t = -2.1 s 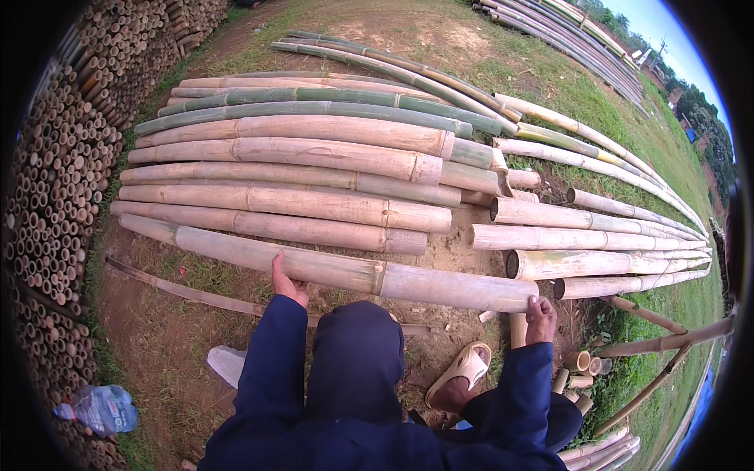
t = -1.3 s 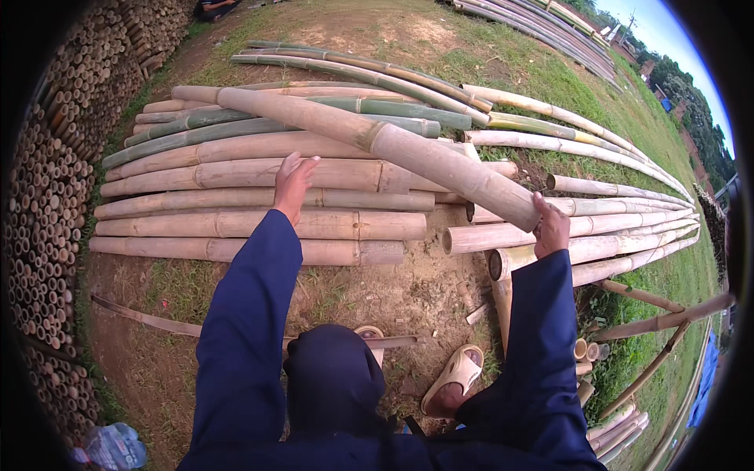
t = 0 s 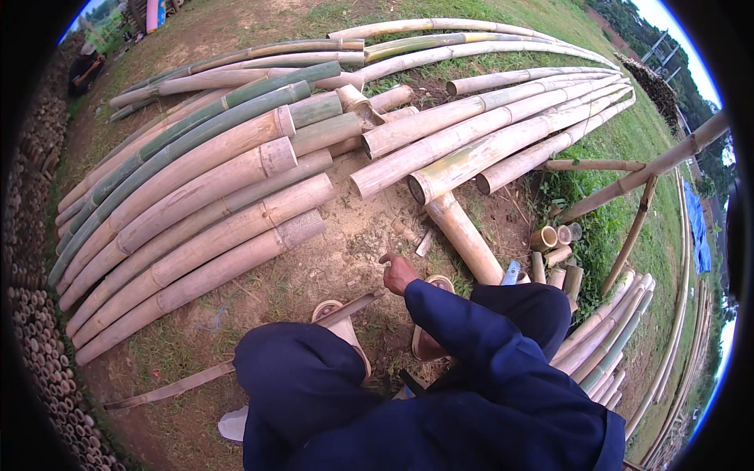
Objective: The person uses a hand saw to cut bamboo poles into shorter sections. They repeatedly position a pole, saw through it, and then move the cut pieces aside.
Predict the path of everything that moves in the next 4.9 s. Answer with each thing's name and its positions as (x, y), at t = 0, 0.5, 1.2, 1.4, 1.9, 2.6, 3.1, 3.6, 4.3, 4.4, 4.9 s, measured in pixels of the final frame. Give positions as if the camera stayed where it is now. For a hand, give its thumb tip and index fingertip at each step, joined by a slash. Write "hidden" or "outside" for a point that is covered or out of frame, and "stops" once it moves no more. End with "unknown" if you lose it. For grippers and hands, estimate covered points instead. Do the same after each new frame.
long pale bamboo pole: (495, 120) (495, 120) (505, 119) (507, 116) (519, 104) (463, 158) (391, 174) (418, 156) (437, 206) (434, 207) (381, 235)
left hand: (248, 348)/(247, 340) (260, 194)/(246, 211) (370, 201)/(356, 169) (363, 200)/(352, 170) (362, 183)/(352, 154) (185, 328)/(173, 298) (215, 276)/(212, 265) (322, 224)/(308, 199) (210, 363)/(198, 339) (193, 375)/(181, 352) (178, 382)/(159, 350)
right hand: (386, 271)/(380, 265) (467, 254)/(458, 251) (504, 234)/(501, 197) (491, 237)/(490, 194) (457, 244)/(453, 203) (434, 269)/(429, 230) (446, 249)/(437, 230) (436, 266)/(422, 239) (421, 296)/(407, 272) (417, 299)/(405, 275) (417, 295)/(409, 270)

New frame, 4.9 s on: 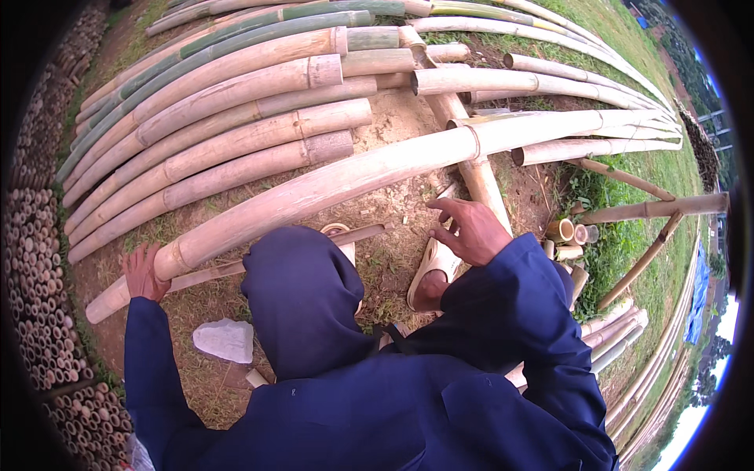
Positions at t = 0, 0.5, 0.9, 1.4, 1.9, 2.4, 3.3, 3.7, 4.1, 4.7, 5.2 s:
long pale bamboo pole: (418, 154) (367, 173) (345, 178) (311, 184) (312, 179) (293, 178) (323, 172) (405, 145) (397, 150) (352, 163) (387, 153)
thin split bamboo strip: (222, 271) (222, 271) (222, 271) (186, 282) (178, 280) (214, 225) (203, 200) (281, 179) (281, 178) (221, 197) (256, 191)
left hand: (165, 280)/(154, 243) (299, 202)/(289, 171) (310, 215)/(295, 182) (234, 240)/(223, 207) (240, 228)/(218, 193) (192, 256)/(165, 247) (274, 192)/(240, 180) (268, 204)/(244, 181) (273, 200)/(249, 178) (284, 196)/(262, 169) (340, 181)/(329, 148)
right hand: (434, 232)/(431, 205) (389, 240)/(392, 223) (384, 236)/(372, 209) (369, 233)/(365, 226) (371, 232)/(362, 219) (451, 163)/(444, 157) (533, 134)/(527, 111) (505, 131)/(498, 112) (497, 132)/(491, 111) (464, 148)/(447, 106) (461, 145)/(447, 112)

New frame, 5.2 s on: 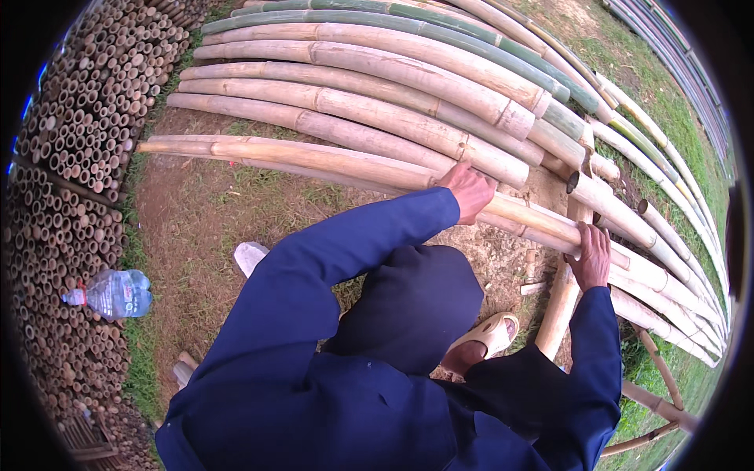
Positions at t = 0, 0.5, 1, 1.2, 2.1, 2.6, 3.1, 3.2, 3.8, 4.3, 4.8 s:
long pale bamboo pole: (518, 224) (479, 221) (549, 247) (563, 251) (578, 228) (598, 247) (611, 259) (607, 253) (596, 253) (569, 245) (576, 242)
thin split bamboo strip: (383, 172) (333, 171) (399, 188) (375, 185) (525, 201) (525, 209) (426, 190) (423, 186) (402, 183) (363, 181) (387, 178)
hand saw with orange handle: (563, 371) (563, 371) (563, 371) (563, 371) (563, 371) (492, 394) (495, 400) (498, 397) (499, 438) (602, 463) (554, 318)
left hand: (466, 218)/(476, 186) (416, 215)/(422, 185) (380, 213)/(398, 154) (436, 233)/(456, 175) (505, 209)/(523, 182) (525, 191)/(522, 184) (521, 239)/(532, 193) (511, 243)/(526, 195) (510, 243)/(513, 215) (493, 242)/(497, 213) (484, 232)/(495, 197)
right hand: (570, 255)/(579, 222) (542, 252)/(544, 215) (483, 232)/(481, 195) (480, 225)/(478, 192) (456, 431)/(458, 424) (411, 393)/(420, 391) (426, 394)/(434, 391) (426, 395)/(435, 391) (466, 440)/(470, 442) outside (523, 382)/(533, 372)

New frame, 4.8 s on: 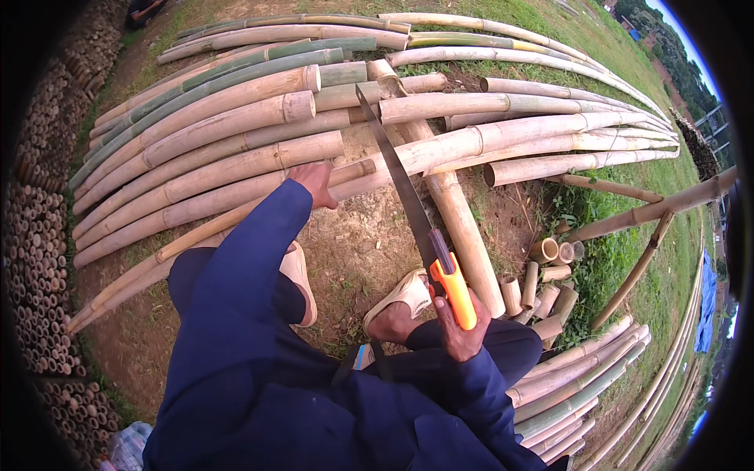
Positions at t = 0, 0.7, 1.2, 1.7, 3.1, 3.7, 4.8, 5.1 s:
long pale bamboo pole: (418, 155) (406, 161) (402, 165) (403, 163) (396, 163) (399, 164) (400, 161) (402, 158)
hand saw with orange handle: (419, 226) (408, 238) (402, 227) (391, 197) (401, 224) (406, 234) (384, 179) (383, 170)
right hand: (435, 299)/(441, 284) (428, 321)/(429, 302) (418, 302)/(420, 294) (409, 278)/(413, 277) (426, 315)/(427, 308) (428, 317)/(427, 310) (407, 273)/(408, 276) (402, 245)/(405, 253)

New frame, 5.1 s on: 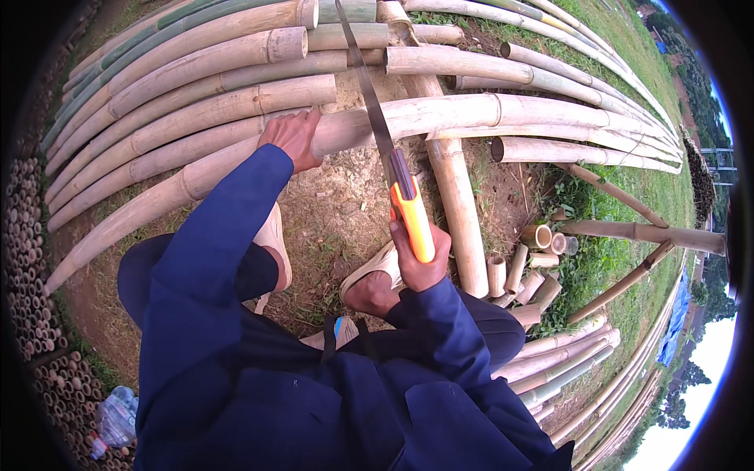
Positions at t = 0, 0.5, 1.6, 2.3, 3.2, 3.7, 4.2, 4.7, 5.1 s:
hand saw with orange handle: (382, 135) (386, 160) (378, 134) (396, 215) (391, 189) (379, 138) (381, 151) (395, 214) (395, 218)
right hand: (393, 225)/(396, 234) (395, 258)/(396, 260) (390, 227)/(395, 236) (407, 310)/(407, 302) (402, 285)/(403, 279) (390, 239)/(394, 242) (390, 240)/(396, 252) (407, 306)/(407, 300) (404, 307)/(406, 307)

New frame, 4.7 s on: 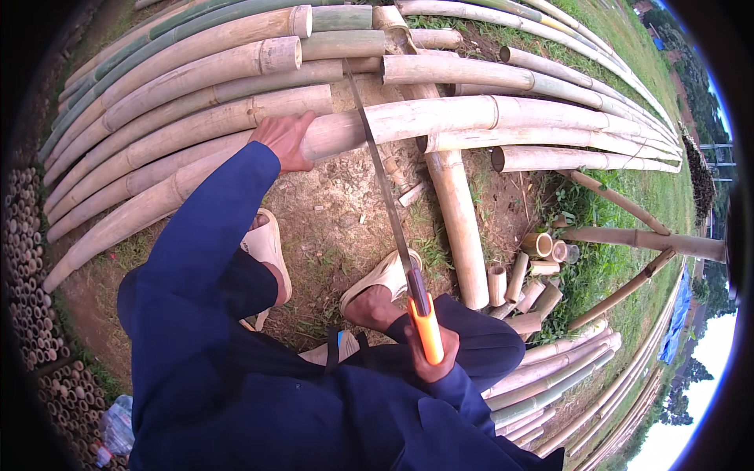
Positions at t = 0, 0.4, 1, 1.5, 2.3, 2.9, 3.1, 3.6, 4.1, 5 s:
hand saw with orange handle: (397, 233) (397, 236) (382, 167) (377, 155) (379, 158) (394, 232) (391, 202) (382, 180) (396, 223) (412, 247)
left hand: (306, 161)/(305, 123) (306, 162)/(305, 125) (309, 159)/(308, 122) (308, 156)/(306, 122) (308, 158)/(309, 120) (306, 164)/(302, 128) (310, 163)/(310, 128) (310, 174)/(307, 138) (306, 172)/(308, 133) (318, 173)/(313, 133)
right hand: (408, 326)/(408, 320) (406, 327)/(407, 326) (395, 258)/(398, 267) (383, 247)/(387, 252) (387, 247)/(390, 244) (407, 324)/(406, 320) (402, 292)/(405, 298) (398, 277)/(400, 270) (411, 320)/(412, 314) (428, 345)/(432, 326)

